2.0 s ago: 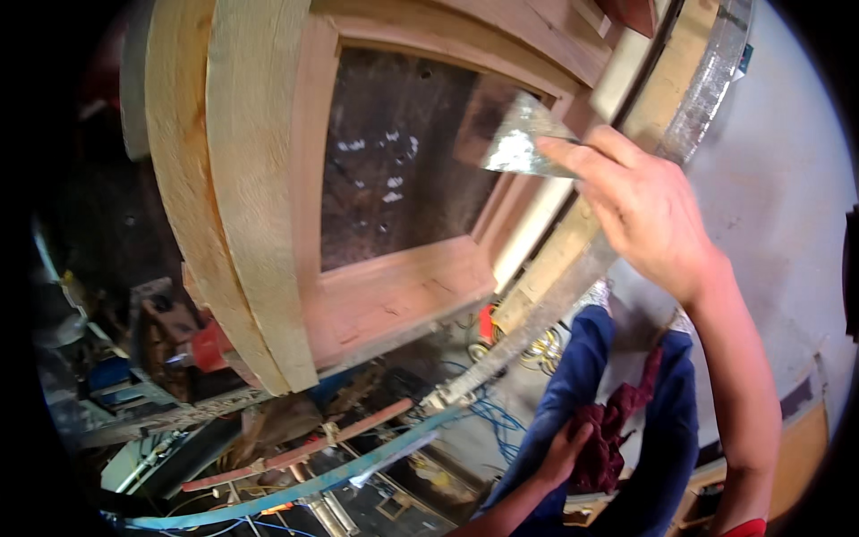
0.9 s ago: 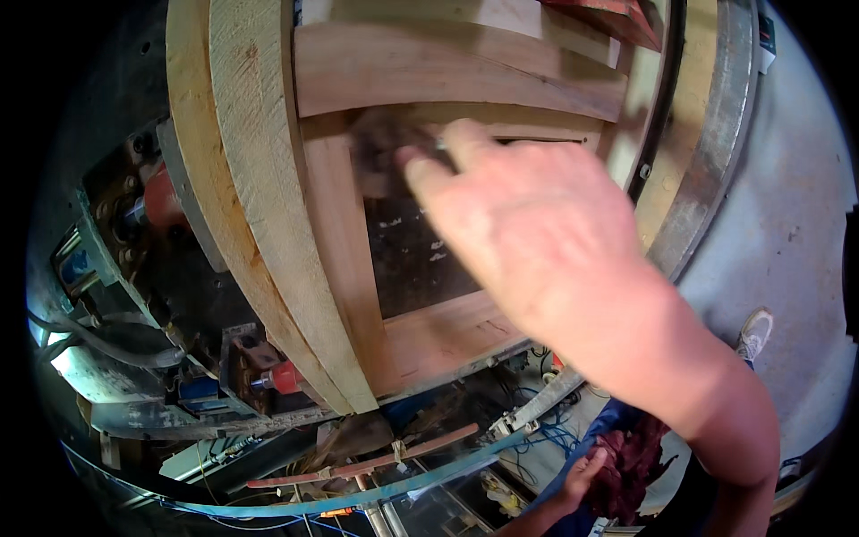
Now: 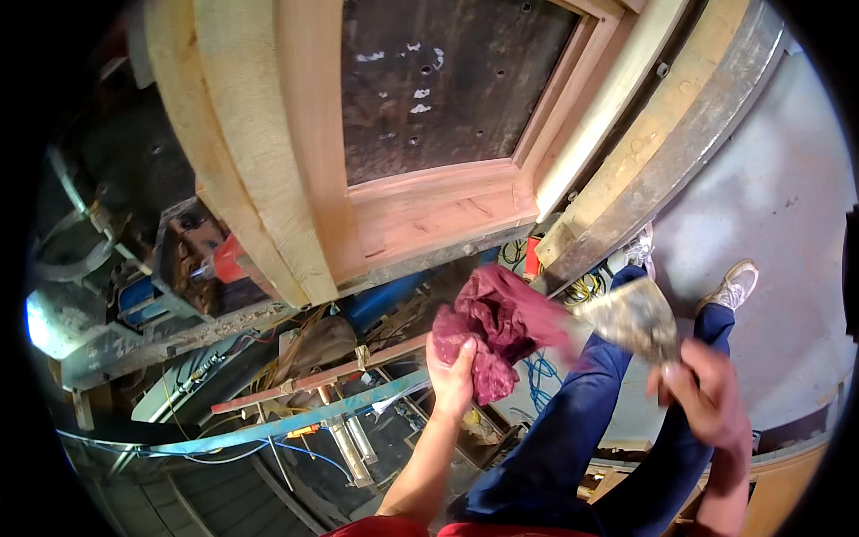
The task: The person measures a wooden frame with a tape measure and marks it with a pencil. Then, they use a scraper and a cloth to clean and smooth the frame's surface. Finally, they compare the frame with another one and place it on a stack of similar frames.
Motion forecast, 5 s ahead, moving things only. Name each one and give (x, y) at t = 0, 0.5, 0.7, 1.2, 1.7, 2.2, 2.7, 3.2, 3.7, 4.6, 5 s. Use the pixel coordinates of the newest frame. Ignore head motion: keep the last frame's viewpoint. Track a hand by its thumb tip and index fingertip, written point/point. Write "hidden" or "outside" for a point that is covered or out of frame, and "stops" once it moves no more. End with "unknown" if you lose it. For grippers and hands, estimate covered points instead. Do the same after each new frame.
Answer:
metal scraper with wooden handle: (639, 326) (558, 169) (538, 193) (528, 208) (535, 226) (543, 245) (442, 281) (428, 224) (369, 248) (544, 178) (549, 164)
maroon cloth: (494, 326) (557, 338) (563, 345) (563, 366) (529, 339) (515, 347) (502, 369) (591, 283) (546, 327) (522, 335) (552, 344)
left hand: (481, 343)/(462, 331) (538, 375)/(526, 359) (546, 386)/(535, 368) (550, 395)/(542, 376) (513, 364)/(499, 344) (506, 351)/(492, 331) (524, 364)/(513, 348) (528, 369)/(519, 352) (511, 357)/(507, 342) (510, 346)/(498, 328) (538, 355)/(528, 334)
right hand: (655, 366)/(657, 381) (592, 212)/(592, 200) (567, 224)/(572, 225) (556, 241)/(554, 219) (570, 293)/(572, 287) (541, 273)/(543, 278) (461, 314)/(477, 326) (469, 296)/(462, 255) (399, 303)/(390, 253) (574, 228)/(561, 202) (566, 198)/(571, 210)

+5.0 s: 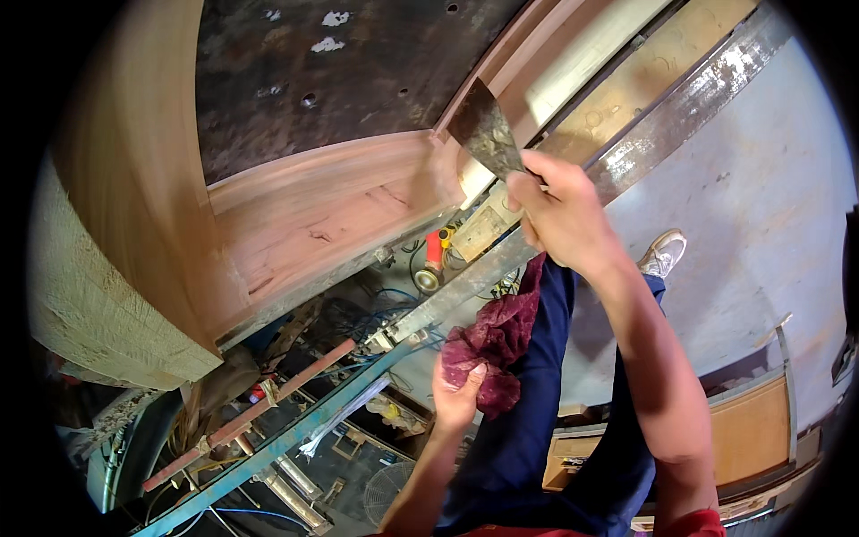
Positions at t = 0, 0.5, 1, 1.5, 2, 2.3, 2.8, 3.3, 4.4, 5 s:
metal scraper with wooden handle: (491, 138) (362, 165) (279, 175) (278, 319) (386, 287) outside outside outside (582, 60) (591, 4)
maroon cloth: (493, 349) (505, 359) (499, 366) (512, 356) (565, 271) (521, 348) (520, 341) (512, 336) (490, 324) (494, 327)
left hand: (481, 365)/(462, 342) (503, 373)/(488, 355) (502, 375)/(488, 354) (505, 379)/(488, 362) (508, 372)/(490, 351) (513, 370)/(496, 352) (512, 370)/(492, 345) (501, 365)/(484, 343) (491, 359)/(463, 342) (499, 364)/(473, 345)
right hand: (514, 181)/(519, 195) (414, 213)/(424, 248) (334, 223)/(379, 240) (352, 383)/(314, 309) (466, 349)/(462, 333) (507, 48)/(538, 106) outside outside (634, 149)/(618, 89) (632, 74)/(620, 45)

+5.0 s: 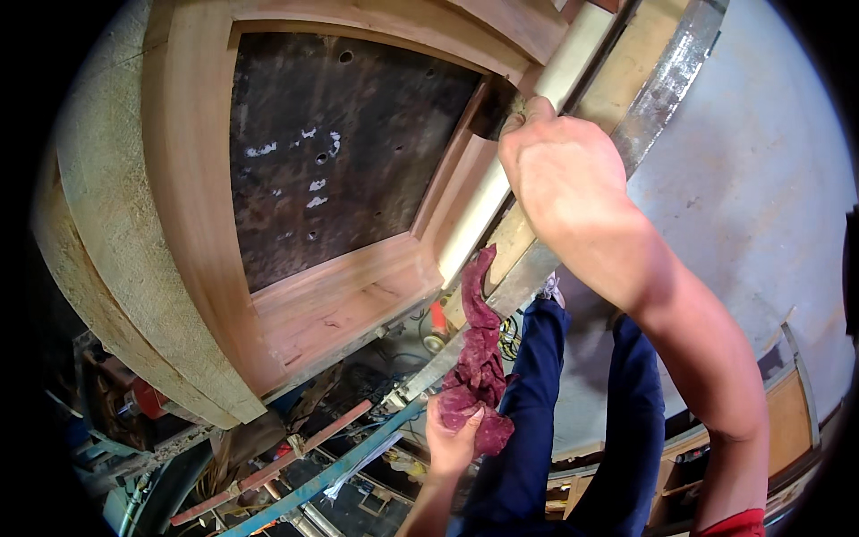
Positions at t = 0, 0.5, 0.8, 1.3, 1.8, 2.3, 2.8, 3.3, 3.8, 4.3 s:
metal scraper with wooden handle: (502, 111) (542, 97) (502, 181) (426, 293) (450, 324) (349, 403) outside outside outside outside
maroon cloth: (476, 380) (479, 380) (484, 386) (487, 400) (492, 431) (502, 456) outside outside outside outside
left hand: (483, 409)/(461, 396) (487, 413)/(466, 400) (495, 417)/(473, 404) (498, 424)/(476, 411) (502, 444)/(483, 432) (507, 468)/(489, 459) outside outside outside outside
right hand: (542, 166)/(531, 142) (568, 103)/(561, 104) (543, 229)/(529, 194) (466, 316)/(451, 296) (462, 345)/(459, 343) (363, 415)/(367, 419) outside outside outside outside

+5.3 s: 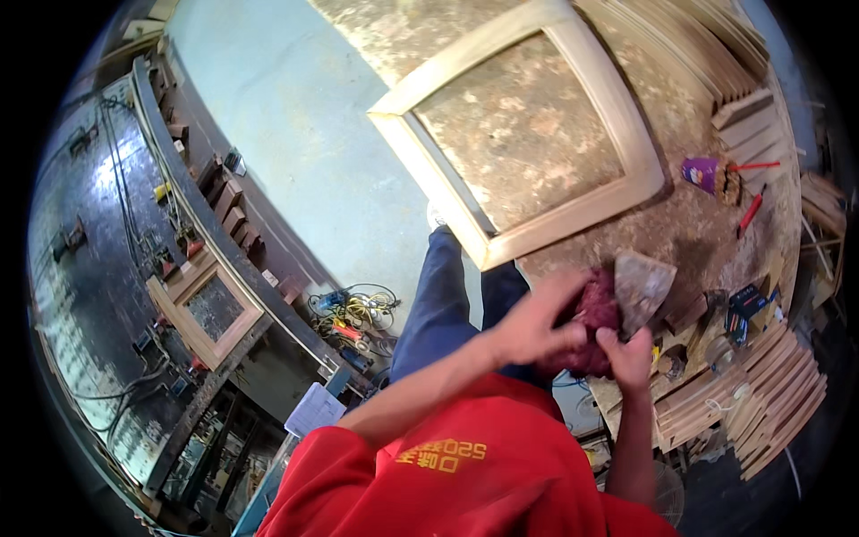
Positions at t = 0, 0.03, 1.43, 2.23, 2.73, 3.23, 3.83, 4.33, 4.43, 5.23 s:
metal scraper with wooden handle: (639, 295) (626, 296) (494, 176) (465, 130) (457, 187) (497, 138) (424, 118) (456, 81) (452, 79) (429, 156)
maroon cloth: (587, 326) (569, 324) (412, 237) (444, 192) (413, 188) (402, 107) (385, 120) (415, 159) (416, 158) (408, 165)
left hand: (576, 327)/(578, 272) (579, 352)/(582, 293) (411, 206)/(416, 200) (453, 169)/(447, 164) (421, 180)/(410, 170) (429, 102)/(394, 98) (398, 102)/(383, 101) (437, 141)/(419, 140) (439, 141)/(420, 140) (435, 155)/(411, 146)
right hand: (598, 324)/(606, 301) (586, 329)/(593, 305) (492, 195)/(496, 212) (456, 149)/(457, 159) (455, 209)/(469, 209) (494, 154)/(493, 169) (426, 133)/(423, 137) (477, 85)/(492, 82) (471, 80)/(485, 76) (438, 187)/(438, 133)

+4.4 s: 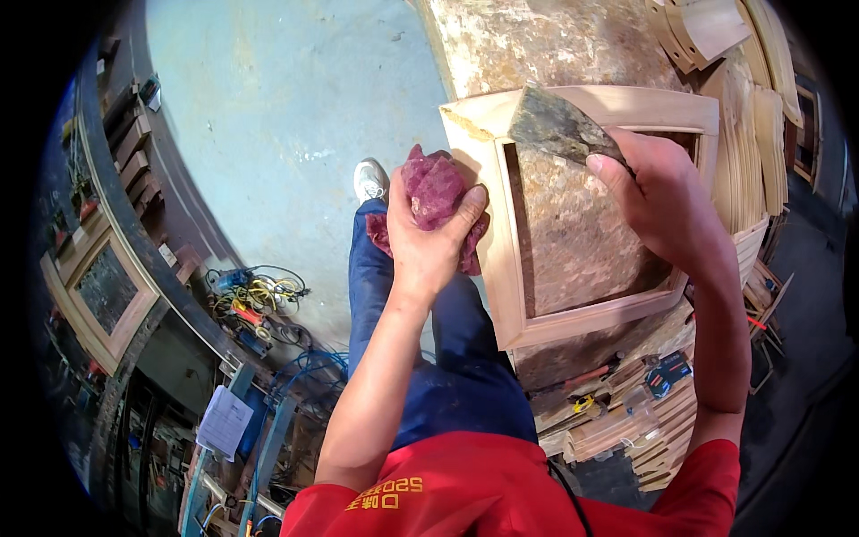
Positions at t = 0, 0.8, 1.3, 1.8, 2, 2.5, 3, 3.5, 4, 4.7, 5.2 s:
metal scraper with wooden handle: (564, 132) (482, 232) (475, 195) (523, 265) (567, 145) (561, 125) (541, 160) (578, 322) (567, 324) (569, 328) (549, 322)
maroon cloth: (434, 201) (423, 214) (426, 211) (418, 252) (427, 227) (441, 215) (441, 217) (403, 330) (471, 334) (471, 362) (478, 341)
left hand: (482, 194)/(443, 171) (471, 214)/(432, 181) (473, 215)/(442, 183) (457, 265)/(412, 224) (479, 231)/(439, 197) (484, 220)/(449, 201) (482, 222)/(447, 191) (428, 327)/(401, 300) (501, 337)/(481, 312) (499, 369)/(463, 340) (504, 334)/(480, 318)
right hand: (600, 160)/(614, 161) (483, 285)/(507, 202) (473, 252)/(508, 176) (546, 295)/(535, 289) (606, 180)/(609, 172) (598, 147)/(606, 136) (584, 166)/(595, 163) (587, 342)/(592, 331) (575, 341)/(585, 340) (578, 348)/(578, 339) (570, 344)/(567, 331)

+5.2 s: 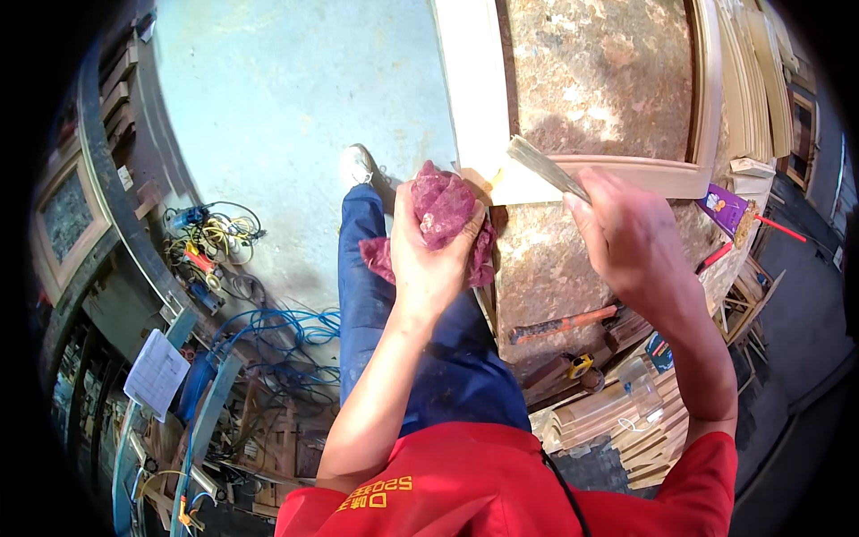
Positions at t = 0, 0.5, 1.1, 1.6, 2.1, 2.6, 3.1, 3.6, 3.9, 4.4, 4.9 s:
metal scraper with wooden handle: (548, 170) (548, 183) (622, 159) (628, 142) (540, 211) (545, 222) (543, 201) (571, 188) (555, 195) (554, 199) (549, 228)
maroon cloth: (442, 217) (448, 214) (460, 160) (471, 166) (459, 236) (445, 232) (454, 217) stops
left hand: (479, 208)/(445, 183) (483, 207)/(448, 183) (488, 162)/(487, 128) (499, 178)/(500, 150) (475, 232)/(450, 207) (463, 220)/(433, 197) (477, 207)/(439, 175) (476, 206)/(437, 170) (477, 206)/(439, 171) (473, 208)/(444, 181) (471, 209)/(443, 184)
right hand: (582, 205)/(577, 188) (577, 210)/(577, 194) (614, 186)/(607, 202) (620, 156)/(608, 159) (530, 246)/(525, 236) (553, 259)/(560, 260) (564, 247)/(567, 236) (611, 211)/(601, 199) (603, 199)/(585, 186) (560, 245)/(569, 259) (545, 270)/(544, 261)

